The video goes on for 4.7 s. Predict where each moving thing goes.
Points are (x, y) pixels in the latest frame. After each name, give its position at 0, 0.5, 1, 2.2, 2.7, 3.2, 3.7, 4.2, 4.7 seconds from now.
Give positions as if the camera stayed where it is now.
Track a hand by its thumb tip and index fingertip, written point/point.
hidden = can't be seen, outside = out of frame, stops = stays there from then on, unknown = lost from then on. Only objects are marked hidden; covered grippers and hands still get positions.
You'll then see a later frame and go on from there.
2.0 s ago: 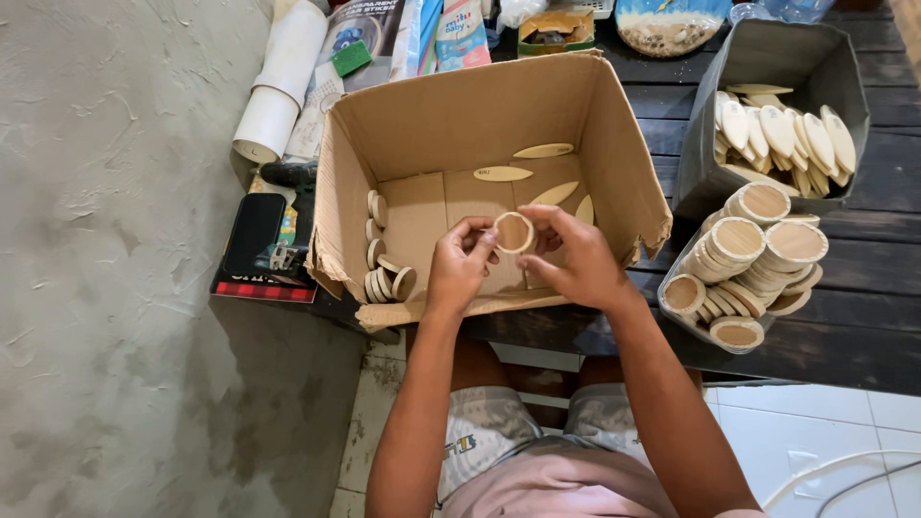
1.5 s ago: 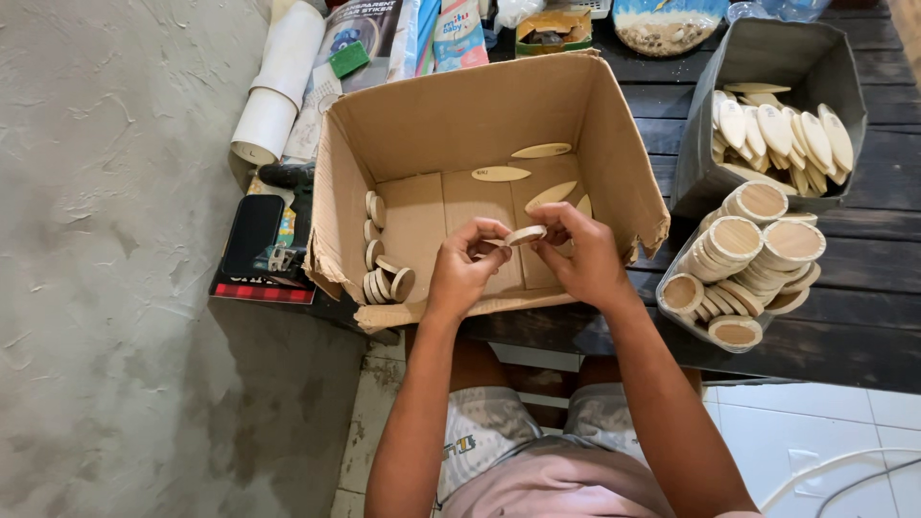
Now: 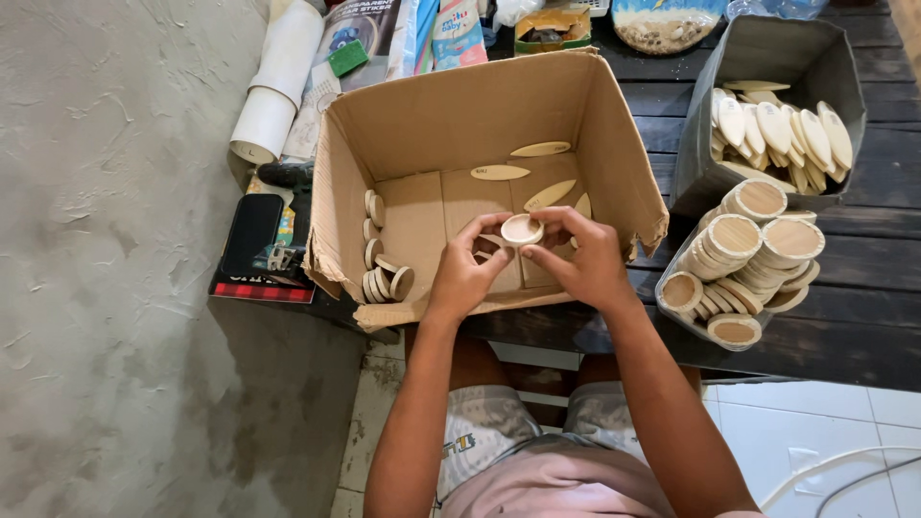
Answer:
round wooden disc with pale rim: (521, 229) (519, 228) (516, 230) (520, 232) (518, 224) (514, 237) (510, 257) (514, 257) (535, 256)
left hand: (510, 251)/(510, 213) (510, 242)/(501, 222) (509, 243)/(498, 222) (516, 252)/(507, 221) (501, 239)/(502, 237) (498, 238)/(505, 247) (498, 229)/(500, 261) (498, 234)/(498, 263) (488, 229)/(503, 249)
right hand: (522, 250)/(528, 214) (529, 242)/(532, 219) (529, 243)/(534, 226) (530, 239)/(533, 218) (534, 238)/(538, 246) (519, 260)/(521, 217) (515, 277)/(515, 239) (517, 277)/(519, 238) (537, 280)/(537, 249)

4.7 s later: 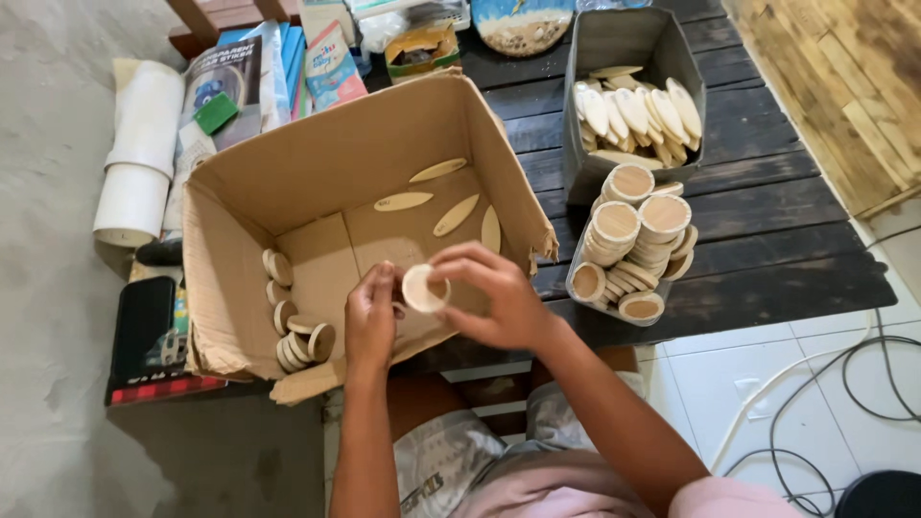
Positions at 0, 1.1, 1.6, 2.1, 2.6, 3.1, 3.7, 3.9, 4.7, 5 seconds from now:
round wooden disc with pale rim: (424, 288) (656, 214) stops
round wooden disc with striped grain: (279, 268) (279, 268) (279, 268) (279, 268) (279, 268) (295, 259) (314, 249) (380, 251) (404, 256) (405, 257)
left hand: (386, 264)/(408, 279) (395, 270)/(410, 282) (395, 271)/(408, 284) (395, 271)/(408, 284) (393, 264)/(404, 270) (290, 268)/(286, 250) (322, 254)/(314, 243) (368, 253)/(367, 229) (390, 265)/(390, 244) (389, 262)/(394, 250)
right hand: (434, 311)/(426, 280) (645, 233)/(669, 210) (614, 238)/(636, 223) (610, 239)/(639, 218) (502, 352)/(509, 326) (413, 279)/(414, 262) (413, 279)/(417, 267) (416, 283)/(405, 241) (420, 277)/(408, 239) (422, 260)/(415, 253)

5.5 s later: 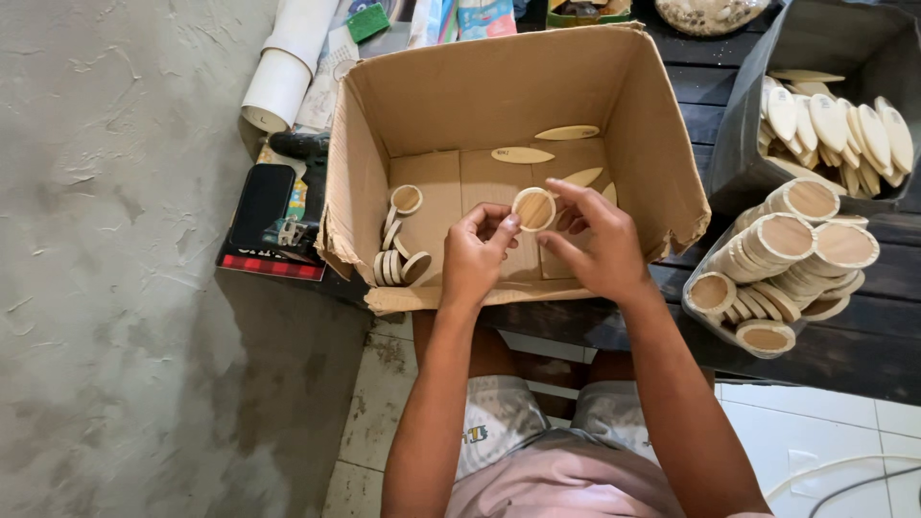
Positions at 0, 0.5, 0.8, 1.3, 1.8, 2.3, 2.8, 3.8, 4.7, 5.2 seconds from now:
round wooden disc with striped grain: (534, 209) (529, 215) (534, 217) (530, 219) (534, 236) (530, 236) (528, 225) (523, 226) (534, 253) (528, 222)
left hand: (515, 219)/(517, 212) (510, 215)/(514, 214) (516, 220)/(518, 220) (513, 217)/(517, 218) (524, 223)/(525, 224) (519, 220)/(519, 220) (532, 238)/(525, 195) (509, 217)/(506, 208) (529, 230)/(534, 229) (514, 234)/(516, 199)
right hand: (538, 235)/(551, 182) (538, 240)/(537, 192) (539, 245)/(538, 192) (539, 243)/(545, 192) (551, 224)/(555, 237) (550, 227)/(556, 244) (555, 218)/(555, 236) (543, 240)/(546, 238) (551, 239)/(553, 248) (544, 230)/(553, 197)

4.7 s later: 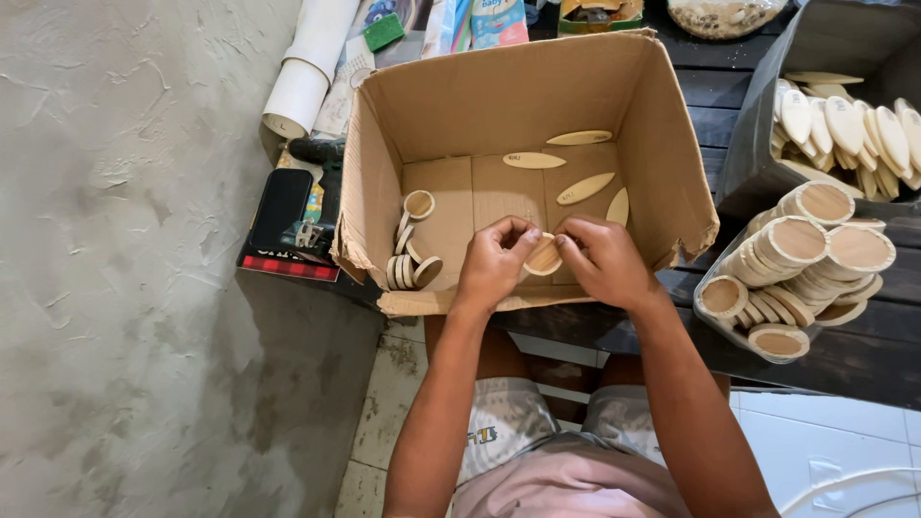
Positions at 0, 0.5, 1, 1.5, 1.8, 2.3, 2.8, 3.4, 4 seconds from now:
round wooden disc with striped grain: (543, 255) (536, 224) (545, 218) (545, 218) (543, 215) (548, 215) (552, 218) (553, 218) (541, 218)
left hand: (538, 233)/(543, 232) (523, 236)/(525, 202) (538, 242)/(534, 189) (536, 244)/(532, 191) (538, 240)/(532, 190) (545, 231)/(538, 186) (547, 237)/(543, 193) (539, 234)/(533, 194) (528, 223)/(525, 205)
right hand: (560, 241)/(562, 250) (553, 232)/(561, 200) (557, 237)/(550, 193) (558, 239)/(553, 191) (555, 238)/(553, 194) (548, 246)/(547, 220) (547, 243)/(552, 195) (557, 234)/(564, 209) (546, 249)/(559, 196)

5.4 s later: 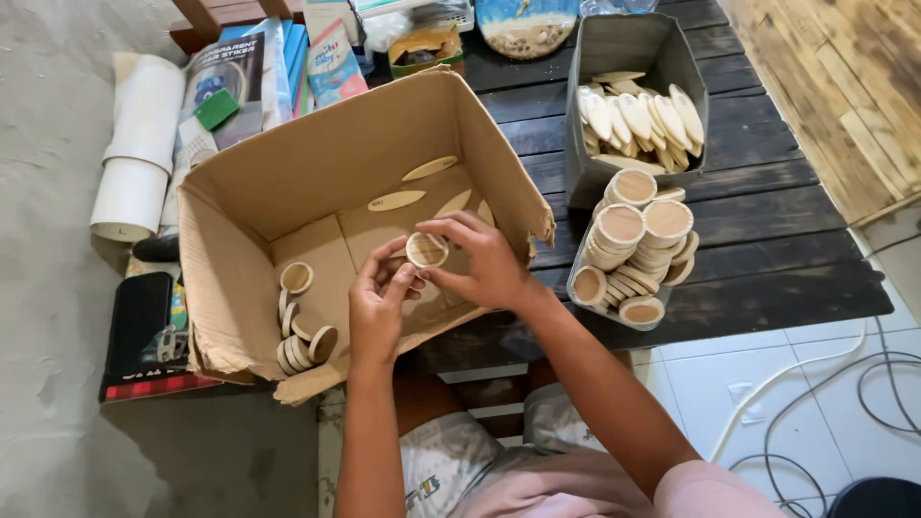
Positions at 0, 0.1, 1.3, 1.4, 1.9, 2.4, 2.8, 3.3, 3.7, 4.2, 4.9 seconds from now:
round wooden disc with striped grain: (427, 249) (431, 249) (645, 178) (644, 179) (637, 183) stops
round wooden disc with pale rim: (324, 344) (324, 344) (324, 344) (324, 344) (324, 344) (324, 344) (325, 336) (326, 325) (349, 305) (369, 295) (367, 300)
left hand: (408, 265)/(403, 238) (403, 264)/(399, 241) (403, 268)/(409, 252) (401, 268)/(408, 253) (402, 267)/(409, 254) (397, 266)/(402, 251) (331, 325)/(315, 301) (331, 330)/(327, 323) (343, 320)/(338, 312) (356, 313)/(354, 310) (347, 290)/(367, 319)
right hand: (420, 269)/(416, 229) (426, 271)/(423, 232) (653, 200)/(640, 175) (655, 202)/(638, 175) (652, 190)/(642, 160) (513, 327)/(507, 306) (429, 318)/(414, 306) (428, 316)/(420, 301) (427, 316)/(420, 302) (391, 312)/(374, 266) (389, 317)/(373, 271)

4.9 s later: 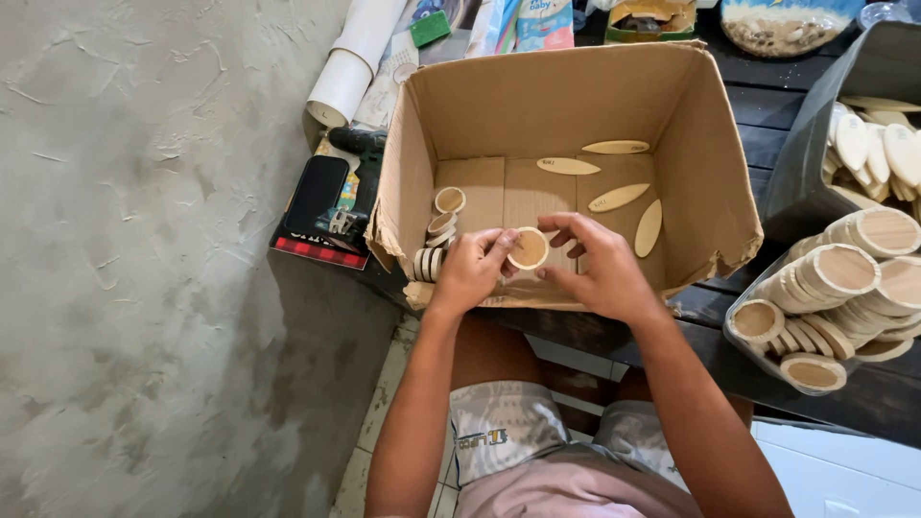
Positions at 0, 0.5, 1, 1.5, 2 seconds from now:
round wooden disc with pale rim: (527, 248) (533, 248) (543, 252) (557, 244) (544, 231)
left hand: (513, 231)/(518, 265) (519, 235)/(524, 264) (536, 230)/(535, 246) (558, 272)/(560, 217) (551, 258)/(540, 204)
right hand: (538, 271)/(542, 223) (553, 246)/(544, 255) (564, 239)/(555, 251) (578, 229)/(568, 243) (559, 252)/(557, 209)

